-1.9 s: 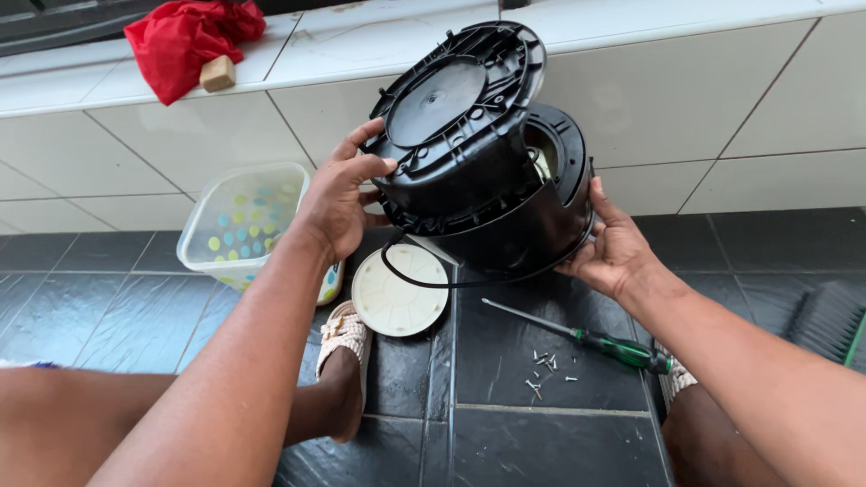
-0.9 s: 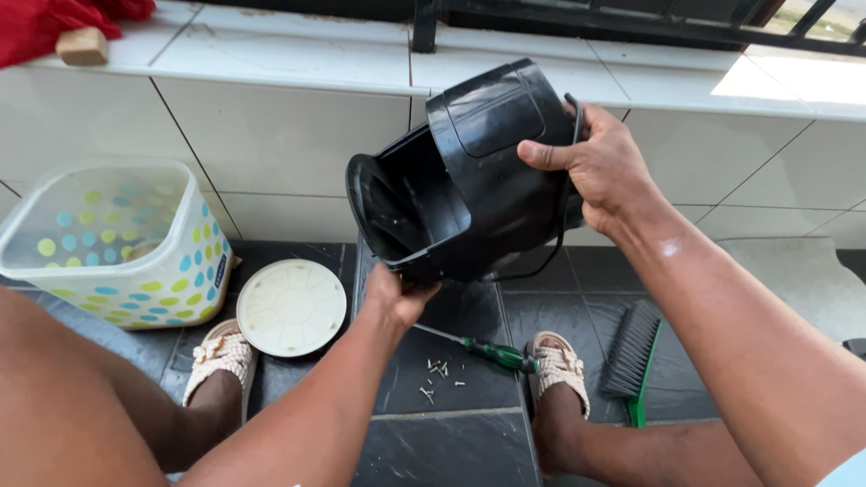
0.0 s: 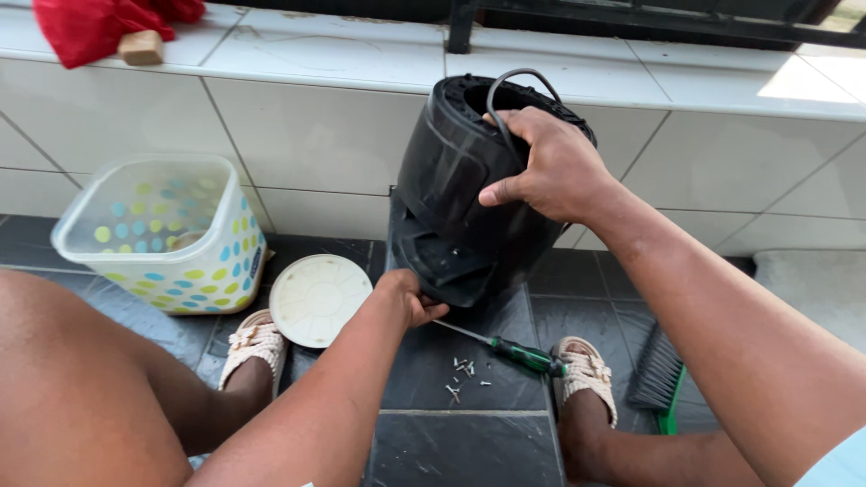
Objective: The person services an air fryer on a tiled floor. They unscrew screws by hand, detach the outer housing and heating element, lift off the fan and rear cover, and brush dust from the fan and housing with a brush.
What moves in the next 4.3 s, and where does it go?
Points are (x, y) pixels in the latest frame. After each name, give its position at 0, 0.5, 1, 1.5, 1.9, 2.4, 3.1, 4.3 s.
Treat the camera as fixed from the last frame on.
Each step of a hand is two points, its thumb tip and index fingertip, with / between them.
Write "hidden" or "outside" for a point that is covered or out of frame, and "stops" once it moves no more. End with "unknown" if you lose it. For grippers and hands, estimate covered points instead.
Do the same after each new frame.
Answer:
left hand: (426, 276)/(441, 282) (410, 245)/(415, 247) (435, 129)/(381, 114) (447, 147)/(370, 121) (362, 167)/(410, 206) (370, 174)/(427, 179) (366, 186)/(417, 188) (396, 149)/(394, 162)
right hand: (486, 204)/(491, 121) (498, 231)/(482, 145) (615, 89)/(598, 91) (558, 179)/(566, 159) (544, 141)/(540, 134) (547, 160)/(555, 146) (547, 149)/(561, 138) (557, 156)/(536, 173)

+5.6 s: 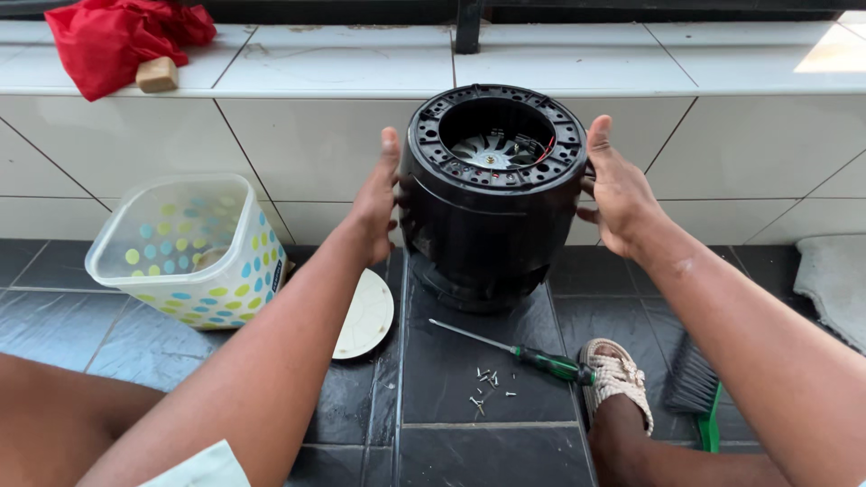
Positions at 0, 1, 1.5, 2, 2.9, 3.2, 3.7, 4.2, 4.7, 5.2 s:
black vented air fryer cover: hidden hidden hidden outside outside outside outside (808, 213) (680, 267) (694, 256)
left hand: (389, 135)/(396, 168) (442, 132)/(433, 149) (550, 69)/(542, 91) (753, 145)/(721, 169) outside outside outside/(813, 306) (733, 261)/(725, 242) (617, 301)/(617, 285) (621, 289)/(628, 274)
right hand: (603, 119)/(556, 147) (570, 141)/(567, 139) (631, 114)/(621, 129) (768, 131)/(714, 162) outside outside outside (809, 339)/(837, 317) (654, 471)/(671, 455) (688, 411)/(682, 417)

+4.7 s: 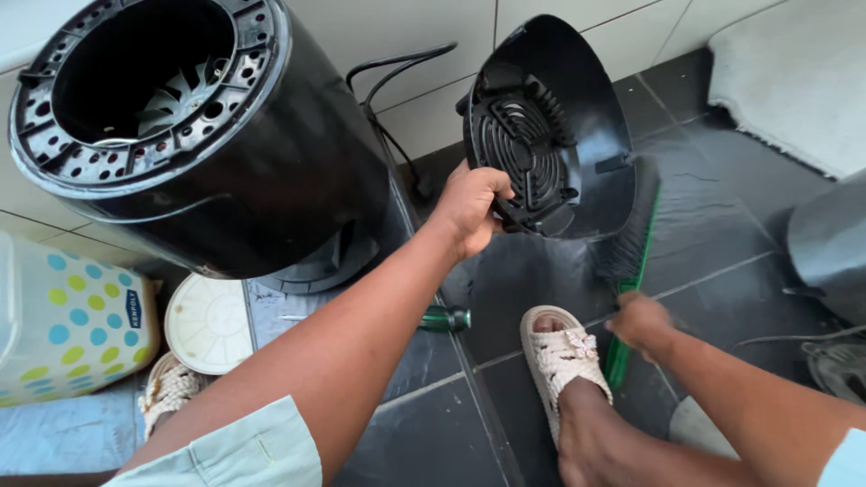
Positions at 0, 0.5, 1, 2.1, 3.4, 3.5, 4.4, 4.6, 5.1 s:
black vented air fryer cover: (545, 133) (551, 115) outside hidden hidden hidden hidden hidden hidden
green hand brush: (633, 257) (624, 261) outside hidden outside hidden outside outside outside
left hand: (507, 190)/(505, 169) (504, 175)/(509, 154) (480, 11)/outside unknown
right hand: (606, 324)/(620, 303) (625, 261)/(622, 267) outside unknown

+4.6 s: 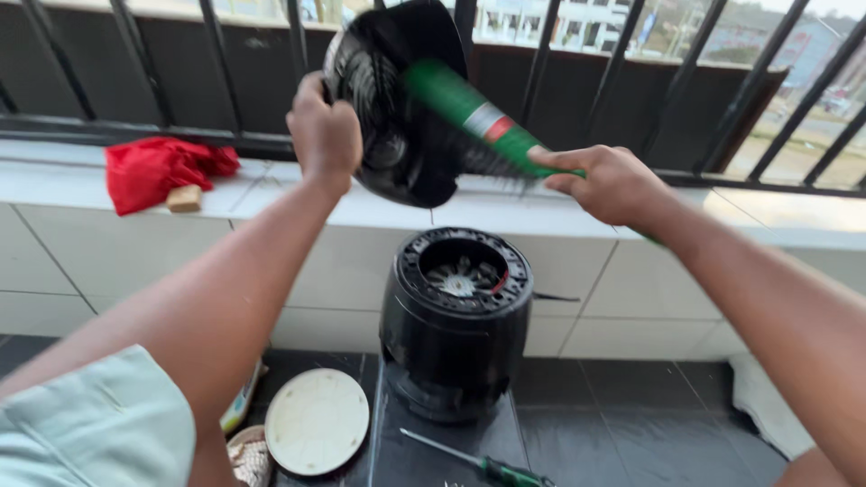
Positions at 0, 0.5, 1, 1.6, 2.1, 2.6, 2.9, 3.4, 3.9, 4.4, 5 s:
black vented air fryer cover: (396, 106) (376, 107) (371, 108) (431, 146) (488, 134) (510, 131) (502, 100) (477, 97) (427, 80) (412, 76) (419, 64)
green hand brush: (498, 135) (494, 134) (518, 124) (541, 133) (619, 132) (635, 120) (641, 116) (638, 111) (569, 99) (508, 116) (437, 138)
left hand: (334, 111)/(336, 85) (323, 108)/(318, 77) (312, 129)/(311, 102) (368, 138)/(334, 120) (415, 148)/(430, 159) (469, 202)/(459, 178) (461, 166)/(451, 147) (422, 143)/(424, 139) (401, 107)/(419, 122) (412, 121)/(424, 124) (402, 125)/(409, 121)
right hand: (551, 192)/(537, 166) (549, 195)/(533, 170) (560, 191)/(547, 162) (578, 190)/(578, 147) (573, 173)/(583, 165) (585, 156)/(593, 152) (593, 158)/(598, 139) (675, 105)/(614, 142) (590, 162)/(593, 153) (549, 178)/(553, 150) (518, 205)/(521, 153)

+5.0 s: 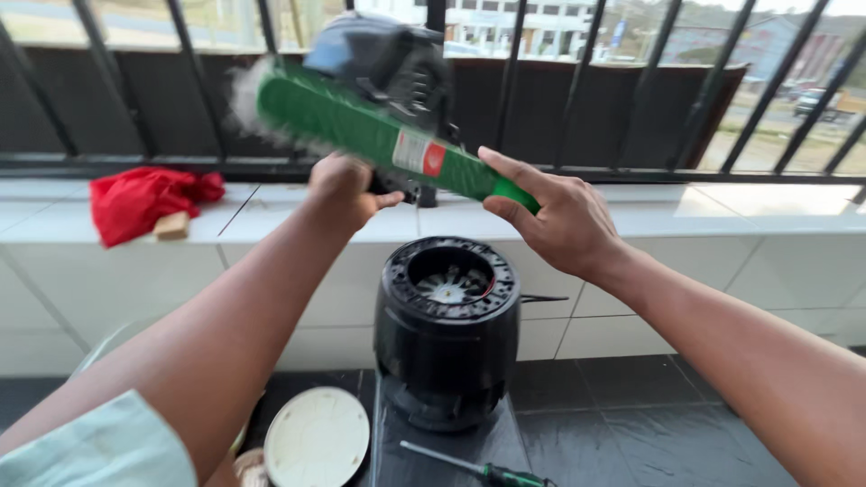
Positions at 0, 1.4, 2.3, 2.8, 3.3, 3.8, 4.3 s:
black vented air fryer cover: (392, 81) (438, 177) (415, 199) (403, 184) (406, 179) (403, 155) (371, 135)
green hand brush: (413, 152) (553, 155) (423, 208) (440, 207) (470, 195) (444, 202) (475, 194)
left hand: (380, 141)/(387, 136) (402, 245)/(403, 211) (323, 163)/(339, 159) (314, 143)/(343, 156) (322, 140)/(342, 145) (352, 167)/(343, 149) (338, 181)/(345, 165)
right hand: (496, 211)/(496, 160) (503, 192)/(520, 191) (472, 244)/(452, 206) (486, 237)/(471, 212) (498, 224)/(495, 214) (477, 231)/(463, 209) (501, 232)/(499, 206)

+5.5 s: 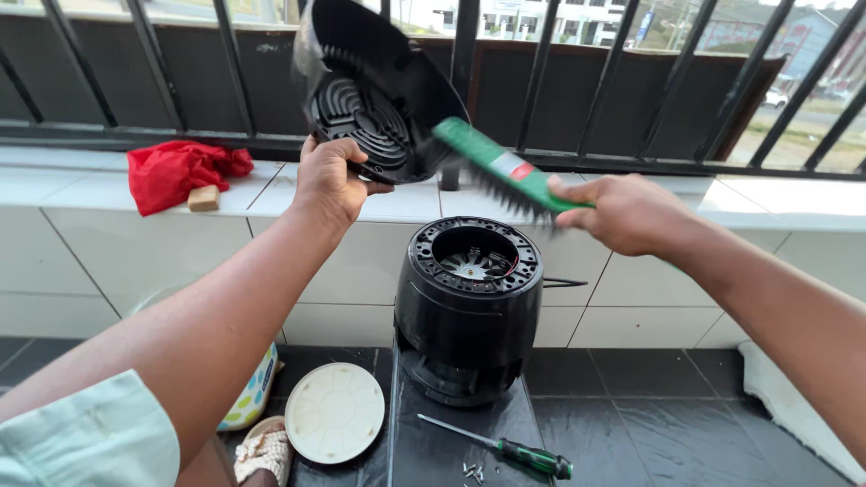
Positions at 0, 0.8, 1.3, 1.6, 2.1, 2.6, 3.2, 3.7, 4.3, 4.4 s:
black vented air fryer cover: (382, 92) (401, 99) (393, 100) (406, 113) (467, 131) (468, 112) (401, 110) (413, 128) (520, 118) (575, 143)
green hand brush: (514, 173) (535, 158) (532, 167) (541, 150) (591, 163) (609, 153) (506, 212) (513, 209) (709, 202) (741, 255)
left hand: (360, 154)/(332, 122) (374, 153)/(351, 110) (369, 153)/(356, 115) (362, 139)/(358, 110) (344, 76)/(397, 114) (474, 191)/(432, 199) (373, 172)/(391, 168) (372, 174)/(389, 176) (482, 172)/(506, 172) (528, 188)/(549, 193)
right hand: (558, 219)/(555, 192) (574, 211)/(577, 182) (574, 220)/(567, 177) (581, 208)/(584, 159) (561, 195)/(570, 194) (549, 186)/(563, 184) (546, 231)/(529, 221) (559, 239)/(558, 218) (678, 237)/(683, 255) (697, 273)/(701, 289)

